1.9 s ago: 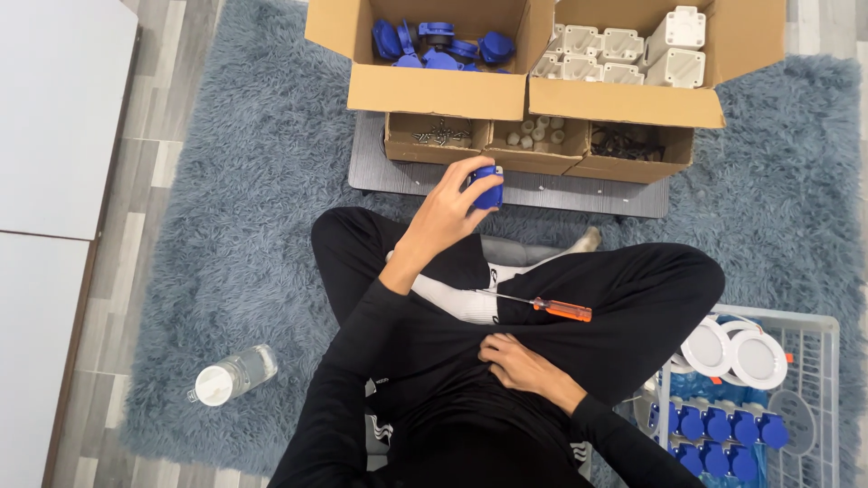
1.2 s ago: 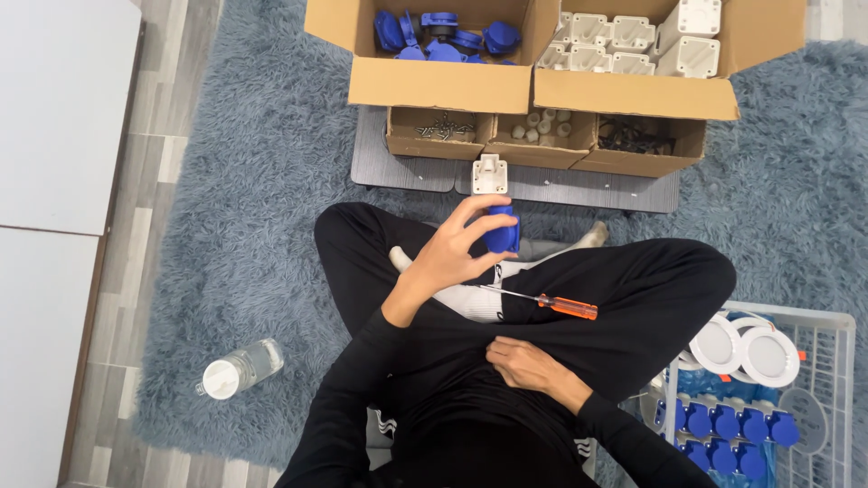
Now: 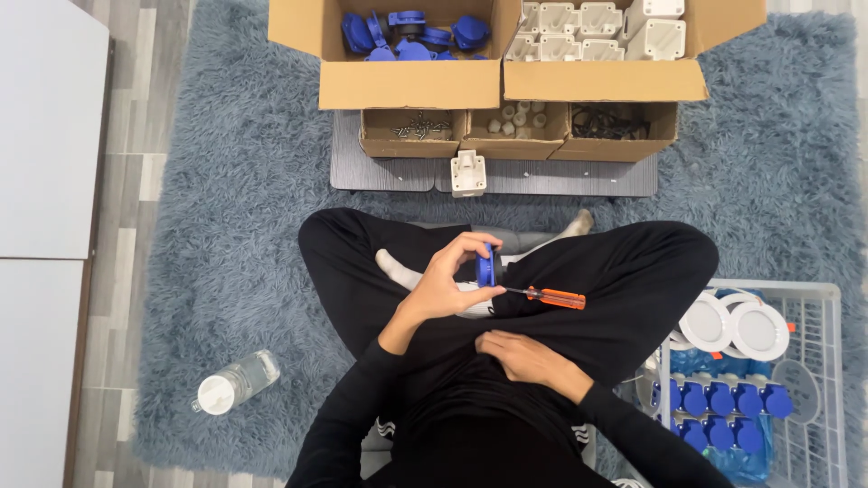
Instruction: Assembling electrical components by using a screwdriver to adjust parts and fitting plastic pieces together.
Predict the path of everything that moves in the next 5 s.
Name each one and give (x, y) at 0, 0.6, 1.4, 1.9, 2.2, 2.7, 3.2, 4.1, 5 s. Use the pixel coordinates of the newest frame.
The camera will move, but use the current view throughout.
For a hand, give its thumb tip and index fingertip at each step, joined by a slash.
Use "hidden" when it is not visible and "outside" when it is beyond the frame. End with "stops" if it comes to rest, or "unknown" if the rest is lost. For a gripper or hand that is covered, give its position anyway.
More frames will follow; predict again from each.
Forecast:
blue and black socket with flip lid: (488, 266) (491, 279) (432, 239) (432, 228) (431, 225) (418, 228) (405, 234) (419, 242) (415, 243)
orange-handled screwdriver: (534, 293) (534, 293) (534, 293) (534, 293) (523, 297) (528, 297) (542, 279) (520, 278) (511, 284)
left hand: (504, 290)/(487, 259) (503, 298)/(485, 268) (449, 252)/(420, 229) (420, 233)/(424, 211) (409, 225)/(432, 197) (384, 222)/(415, 208) (405, 222)/(415, 217) (437, 228)/(436, 234) (434, 222)/(433, 238)
right hand: (498, 347)/(483, 354) (510, 259)/(494, 255) (657, 121)/(645, 123) (539, 275)/(540, 267) (521, 308)/(525, 295) (531, 302)/(524, 299) (559, 305)/(550, 272) (538, 299)/(534, 275) (526, 303)/(520, 277)

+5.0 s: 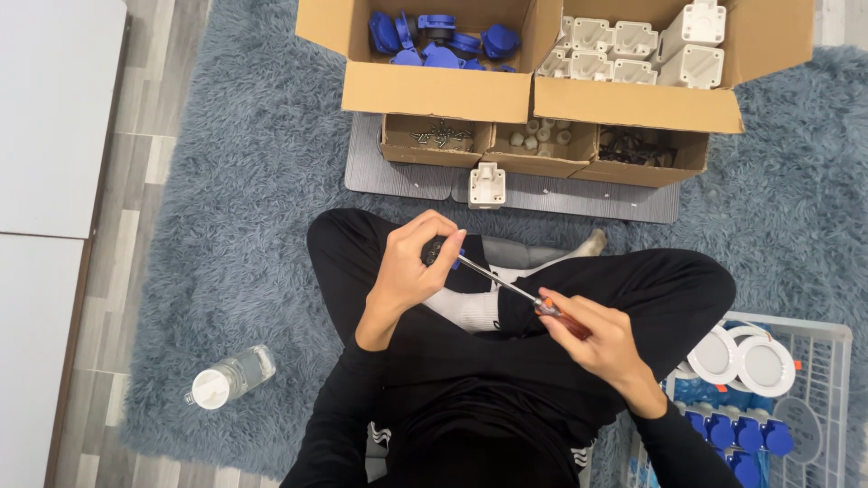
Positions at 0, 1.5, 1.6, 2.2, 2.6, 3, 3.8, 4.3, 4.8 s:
orange-handled screwdriver: (540, 304) (516, 311) (514, 309) (513, 309) (512, 311) (518, 309) (507, 311) stops
left hand: (462, 232)/(458, 247) (459, 225)/(450, 243) (460, 225)/(451, 243) (456, 224)/(449, 244) (452, 222)/(444, 241) (455, 223)/(444, 240) (450, 220)/(442, 241) stops
right hand: (544, 318)/(540, 292) (536, 317)/(513, 317) (535, 316)/(512, 311) (518, 326)/(512, 304) (521, 323)/(510, 304) (524, 325)/(521, 302) (515, 329)/(511, 308) stops

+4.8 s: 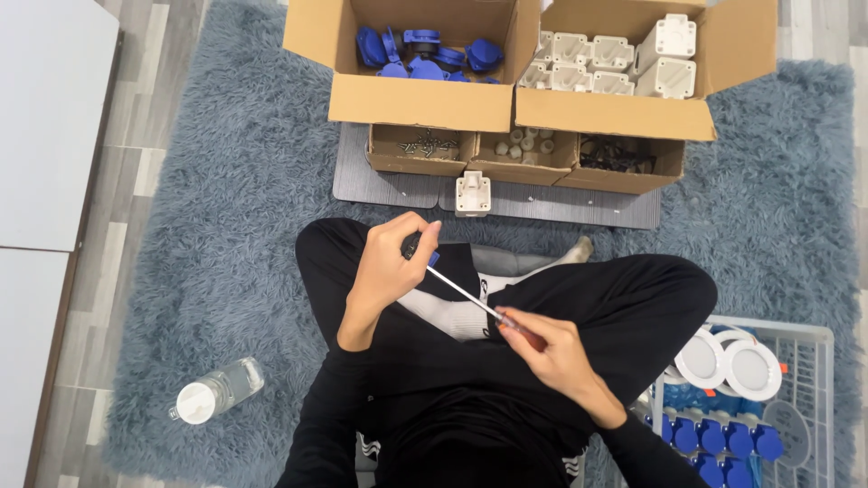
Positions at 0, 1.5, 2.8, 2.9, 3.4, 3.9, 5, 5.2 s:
blue and black socket with flip lid: (418, 249) (417, 249) (399, 248) (403, 247) (420, 254) (435, 253) (494, 292) (498, 296)
orange-handled screwdriver: (496, 316) (487, 317) (516, 464) (514, 464) (534, 451) (524, 447) (522, 401) (522, 401)
left hand: (439, 224)/(431, 248) (439, 224)/(432, 249) (419, 240)/(414, 241) (423, 240)/(419, 242) (443, 254)/(439, 247) (459, 267)/(451, 244) (487, 266)/(516, 278) (483, 266)/(510, 279)
right hand: (504, 334)/(502, 312) (509, 324)/(491, 327) (530, 483)/(511, 478) (528, 479)/(513, 474) (555, 486)/(526, 477) (532, 473)/(515, 469) (482, 310)/(496, 267) (485, 315)/(499, 272)

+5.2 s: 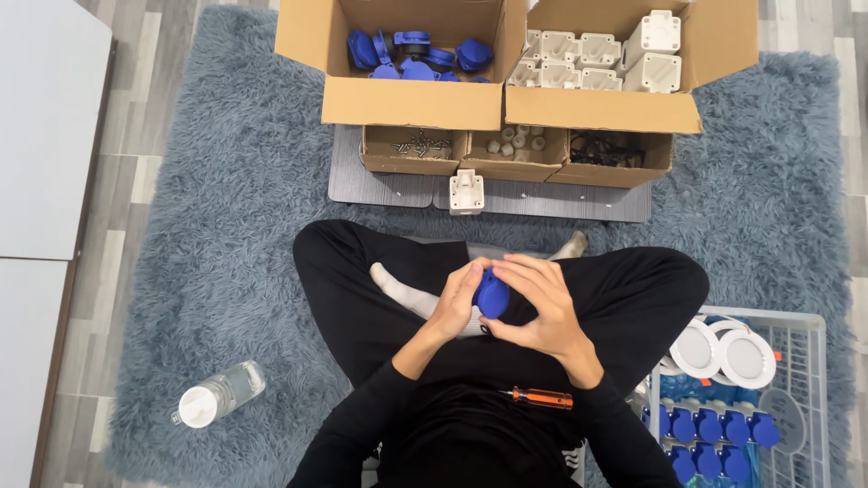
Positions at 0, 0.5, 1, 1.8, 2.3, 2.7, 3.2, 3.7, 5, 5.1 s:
blue and black socket with flip lid: (492, 293) (489, 305) (490, 303) (487, 296) (490, 296) (484, 294) (492, 287) (493, 275) stops
left hand: (477, 263)/(504, 275) (478, 268)/(500, 309) (476, 262)/(503, 286) (475, 259)/(500, 290) (474, 260)/(501, 279) (474, 261)/(500, 288) (490, 265)/(515, 269) (502, 294)/(504, 257) (499, 291)/(502, 256) (498, 286)/(502, 256)
right hand: (479, 312)/(492, 269) (537, 308)/(508, 294) (479, 332)/(498, 287) (531, 307)/(512, 286) (483, 325)/(507, 280) (508, 329)/(513, 283) (479, 296)/(505, 267) (512, 293)/(517, 257) (508, 281)/(513, 255) (506, 281)/(511, 256)

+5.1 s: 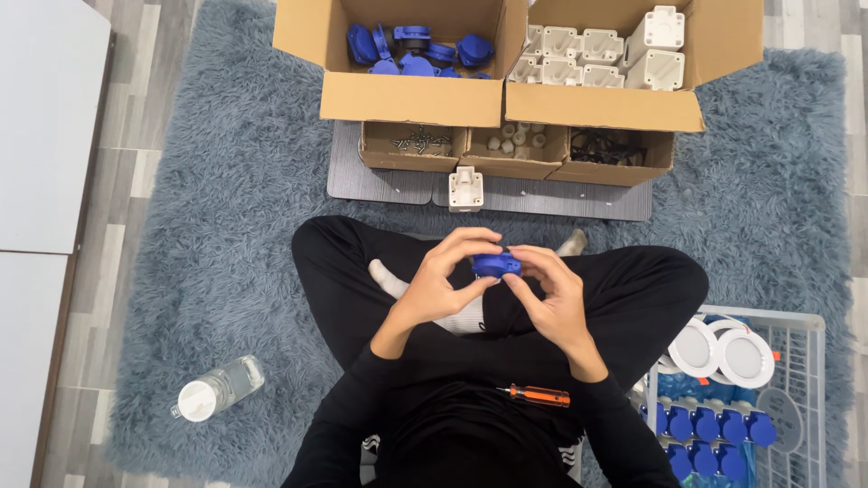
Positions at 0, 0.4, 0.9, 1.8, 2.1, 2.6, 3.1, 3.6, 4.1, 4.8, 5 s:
blue and black socket with flip lid: (495, 264) (482, 189) hidden hidden hidden hidden hidden hidden hidden hidden hidden
white square plastic housing: (465, 190) (465, 190) (465, 190) (472, 181) (483, 187) (484, 189) (479, 192) (478, 198) stops
left hand: (497, 280)/(501, 250) (477, 199)/(477, 168) unknown
right hand: (505, 274)/(510, 249) (520, 258)/(528, 226) (512, 216)/(519, 193) (501, 187)/(501, 185) (482, 176)/(481, 171) (485, 181)/(480, 180) (479, 192)/(474, 190) (481, 191)/(475, 189) (482, 193)/(475, 192) (483, 197)/(477, 194) (482, 200)/(476, 198)

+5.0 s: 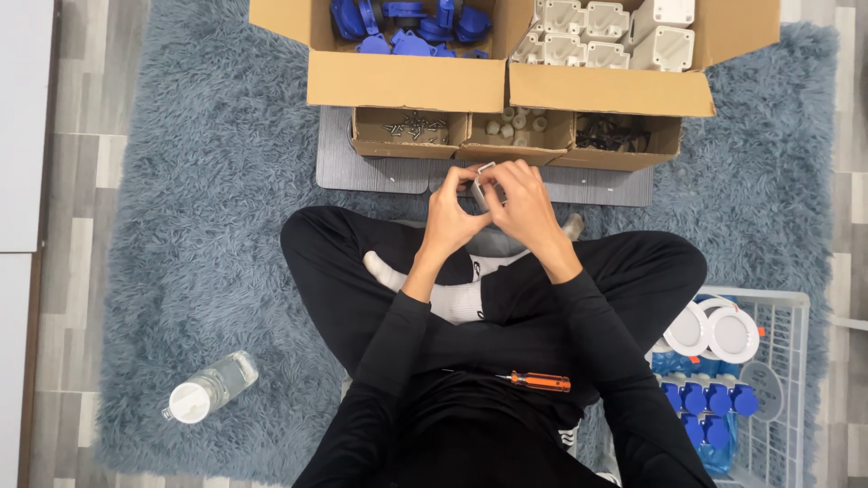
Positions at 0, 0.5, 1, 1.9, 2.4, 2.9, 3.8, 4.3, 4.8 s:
left hand: (504, 208)/(478, 180) (504, 210)/(479, 180) (503, 209)/(479, 181) (498, 209)/(472, 167) (489, 211)/(476, 153) (488, 207)/(481, 163) stops
right hand: (486, 187)/(481, 185) (485, 188)/(480, 186) (485, 188)/(480, 187) (525, 175)/(522, 169) (525, 176)/(521, 168) (518, 185)/(516, 177) (486, 193)/(483, 193) stops

